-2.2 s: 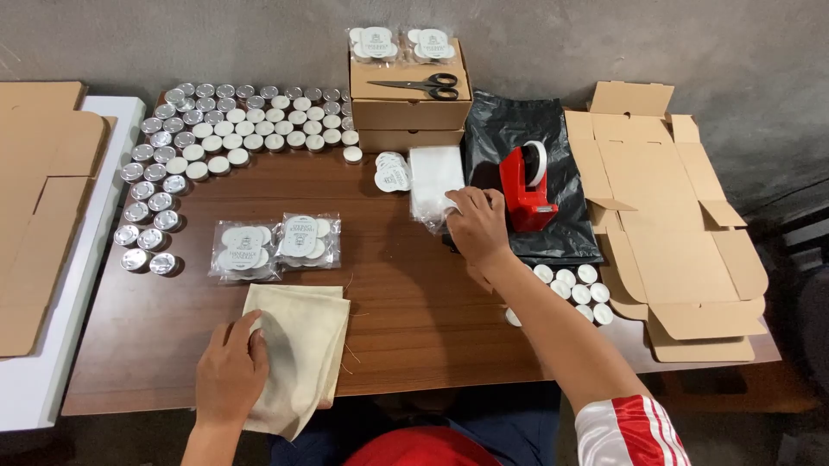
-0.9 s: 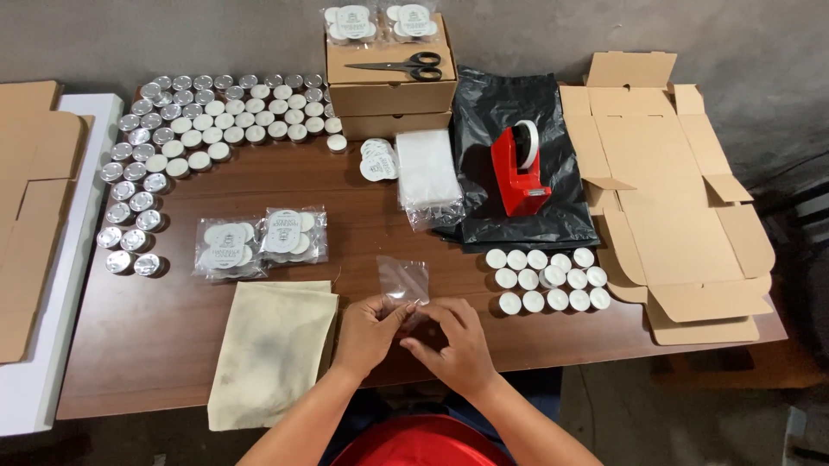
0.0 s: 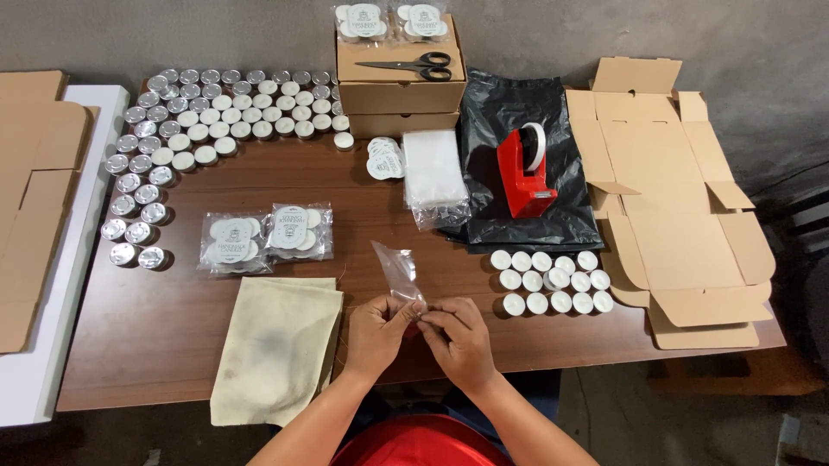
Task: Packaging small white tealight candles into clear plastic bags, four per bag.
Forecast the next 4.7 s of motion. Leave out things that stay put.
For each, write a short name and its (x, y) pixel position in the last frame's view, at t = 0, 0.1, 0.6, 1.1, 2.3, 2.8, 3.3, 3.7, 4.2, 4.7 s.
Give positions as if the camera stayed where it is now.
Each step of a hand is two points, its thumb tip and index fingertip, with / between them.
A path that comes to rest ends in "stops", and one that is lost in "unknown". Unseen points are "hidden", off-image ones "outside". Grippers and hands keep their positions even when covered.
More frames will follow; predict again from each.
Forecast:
white tealight candle: (514, 304) (514, 304) (514, 304) (514, 304) (481, 321) (438, 318) (435, 284) (399, 251) stops
white tealight candle: (510, 280) (510, 280) (510, 280) (510, 280) (510, 280) (510, 280) (510, 280) (508, 277) (444, 331) (430, 323)
left hand: (421, 302)/(398, 329) (423, 303)/(401, 329) (423, 337)/(409, 311) (403, 329)/(411, 323) (420, 325)/(412, 326) (423, 322)/(417, 325) (416, 327)/(421, 327) (419, 323)/(416, 323) stops
right hand: (420, 322)/(422, 317) (425, 321)/(428, 319) (438, 317)/(433, 312) (439, 318)/(432, 304) (478, 338)/(483, 323) (444, 332)/(441, 324) (441, 341)/(446, 321) (496, 293)/(505, 278) (440, 341)/(446, 334) (447, 336)/(442, 320)

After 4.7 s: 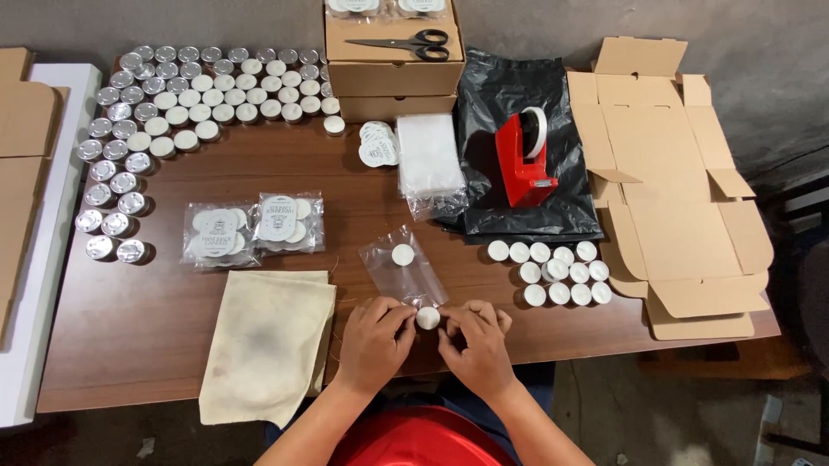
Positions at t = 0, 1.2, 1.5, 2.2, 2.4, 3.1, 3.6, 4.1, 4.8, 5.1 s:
clear plastic bag: (403, 271) (402, 268) (399, 268) (394, 265) stops
white tealight candle: (427, 317) (374, 260) stops
white tealight candle: (497, 250) (439, 320) (431, 305) (402, 264) stops
white tealight candle: (519, 251) (519, 251) (519, 251) (517, 250) (481, 275) (417, 308) (383, 280) stops
round white printed label: (374, 153) (374, 153) (374, 153) (374, 153) (374, 153) (374, 153) (374, 153) (374, 151) (409, 254) (430, 317)
left hand: (411, 317)/(413, 312) (412, 312)/(411, 308) (412, 313)/(411, 307) (411, 312)/(410, 306) (410, 312)/(410, 307) (408, 311)/(408, 305) (406, 312)/(407, 304) (403, 312)/(392, 325) (405, 311)/(406, 305) (405, 308)/(405, 302)
right hand: (445, 330)/(439, 314) (439, 331)/(444, 323) (435, 324)/(442, 310) (512, 265)/(520, 249) (479, 291)/(475, 280) (434, 320)/(428, 308) (434, 314)/(433, 309) (370, 169)/(386, 149) (425, 263)/(430, 264) (433, 325)/(430, 329)

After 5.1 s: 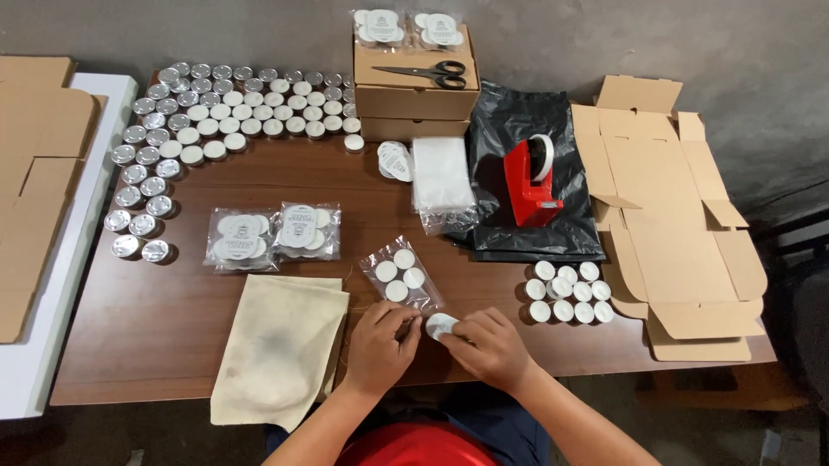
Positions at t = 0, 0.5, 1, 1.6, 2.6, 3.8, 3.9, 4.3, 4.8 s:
clear plastic bag: (402, 276) (399, 272) (397, 272) (394, 270) (397, 274) (427, 316) (427, 314) (427, 316) (428, 323)
white tealight candle: (404, 259) (404, 259) (404, 259) (404, 259) hidden (440, 334) stops
white tealight candle: (386, 271) (386, 271) (386, 271) (386, 271) (386, 271) (418, 337) stops
white tealight candle: (413, 277) (413, 277) (413, 277) hidden hidden (440, 313) stops
white tealight candle: (396, 290) (396, 290) (396, 290) hidden hidden (417, 316) stops
round white printed label: (442, 326) (418, 291) (420, 291) (404, 273) (400, 268) hidden hidden hidden hidden
left hand: (416, 318)/(416, 312) (411, 319)/(413, 310) (416, 316)/(416, 308) (412, 316)/(414, 312) (417, 335)/(406, 299) (399, 294)/(407, 294) (407, 297)/(410, 289) (417, 295)/(418, 278) (405, 301)/(411, 296)
right hand: (444, 335)/(441, 338) (431, 299)/(431, 312) (428, 308)/(418, 288) (425, 287)/(422, 278) (434, 298)/(424, 276) (456, 281)/(450, 281) (456, 282)/(448, 280) (441, 290)/(439, 281) (448, 296)/(443, 293)

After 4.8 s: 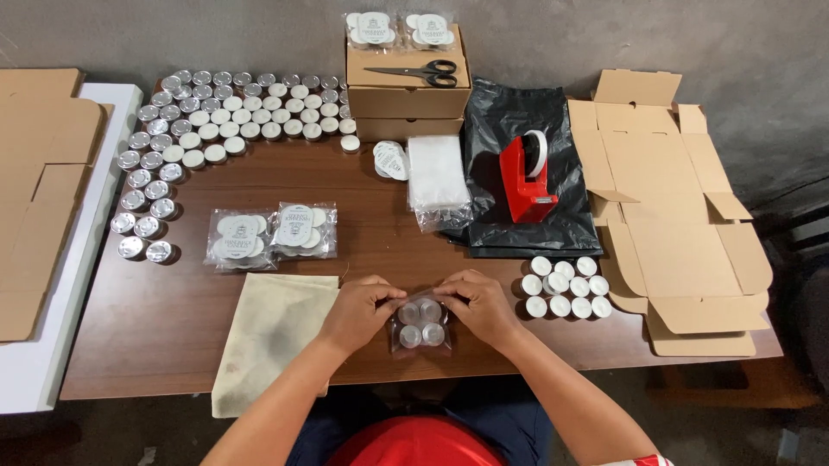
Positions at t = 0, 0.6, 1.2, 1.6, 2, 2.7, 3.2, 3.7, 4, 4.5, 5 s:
left hand: (398, 300)/(404, 296) (386, 315)/(397, 304) (421, 350)/(424, 327) (421, 349)/(423, 331) (420, 348)/(421, 328) (420, 347)/(421, 327) (414, 347)/(415, 330) (405, 344)/(410, 332) (405, 344)/(403, 344) (401, 344)/(401, 348) (409, 351)/(413, 331)
right hand: (441, 295)/(435, 292) (450, 309)/(438, 310) (451, 312)/(442, 311) (502, 269)/(498, 287) (544, 185)/(536, 198) (545, 213)/(542, 224) (488, 279)/(482, 291) (426, 328)/(436, 327) (427, 320)/(435, 321) (424, 320)/(437, 312) (430, 366)/(452, 349)

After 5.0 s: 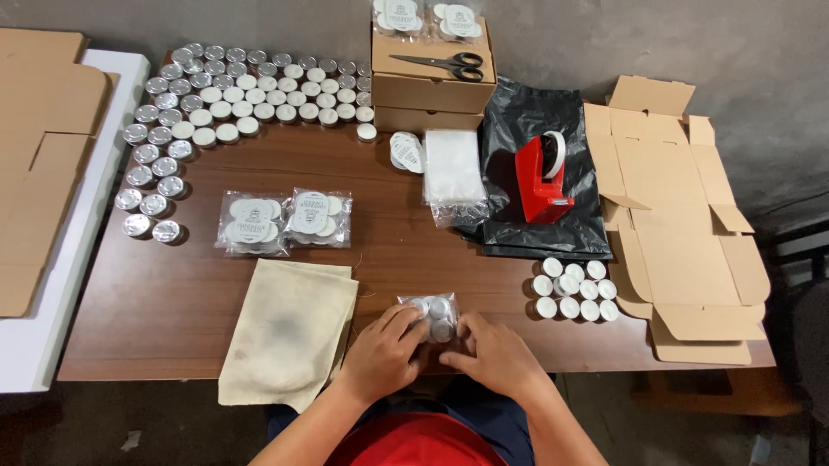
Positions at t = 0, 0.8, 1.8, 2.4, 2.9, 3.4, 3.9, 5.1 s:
clear plastic bag: (429, 318) (404, 246) (376, 218) stops
clear plastic bag: hidden hidden (452, 176) (460, 231) (451, 313) (424, 299) (417, 294) (421, 288)
left hand: (422, 343)/(427, 323) (427, 343)/(412, 326) (427, 342)/(419, 325) (428, 343)/(418, 320) (440, 333)/(446, 327) (429, 310)/(432, 311) (430, 305)/(431, 313) (432, 327)/(429, 322)
right hand: (442, 359)/(464, 343) (405, 253)/(400, 243) (460, 208)/(456, 192) (483, 264)/(475, 262) (469, 291)/(467, 269) (420, 348)/(438, 317) (437, 329)/(436, 316) (526, 331)/(536, 311)

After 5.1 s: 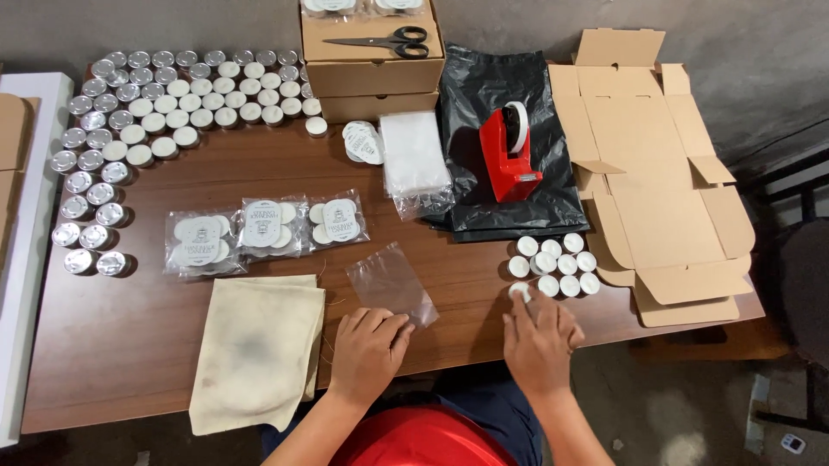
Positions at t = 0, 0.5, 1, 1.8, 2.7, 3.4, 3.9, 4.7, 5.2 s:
white tealight candle: (519, 293) (424, 333) (424, 327) (383, 267) stops
white tealight candle: (518, 265) (518, 265) (518, 265) (515, 267) (413, 325) (363, 275) stops
white tealight candle: (527, 246) (527, 246) (527, 246) (527, 246) (527, 246) (527, 246) (490, 273) (415, 312) (388, 283)
left hand: (407, 327)/(404, 321) (409, 326)/(405, 319) (405, 328)/(410, 330) (396, 326)/(403, 321) (395, 329)/(404, 320) (390, 331)/(402, 320) (394, 327)/(401, 318) stops
right hand: (507, 316)/(515, 295) (429, 342)/(427, 335) (432, 339)/(432, 326) (500, 292)/(509, 271) (415, 339)/(420, 331) (449, 325)/(449, 318) (485, 290)/(483, 280) (421, 331)/(424, 317) (468, 319)/(468, 314)

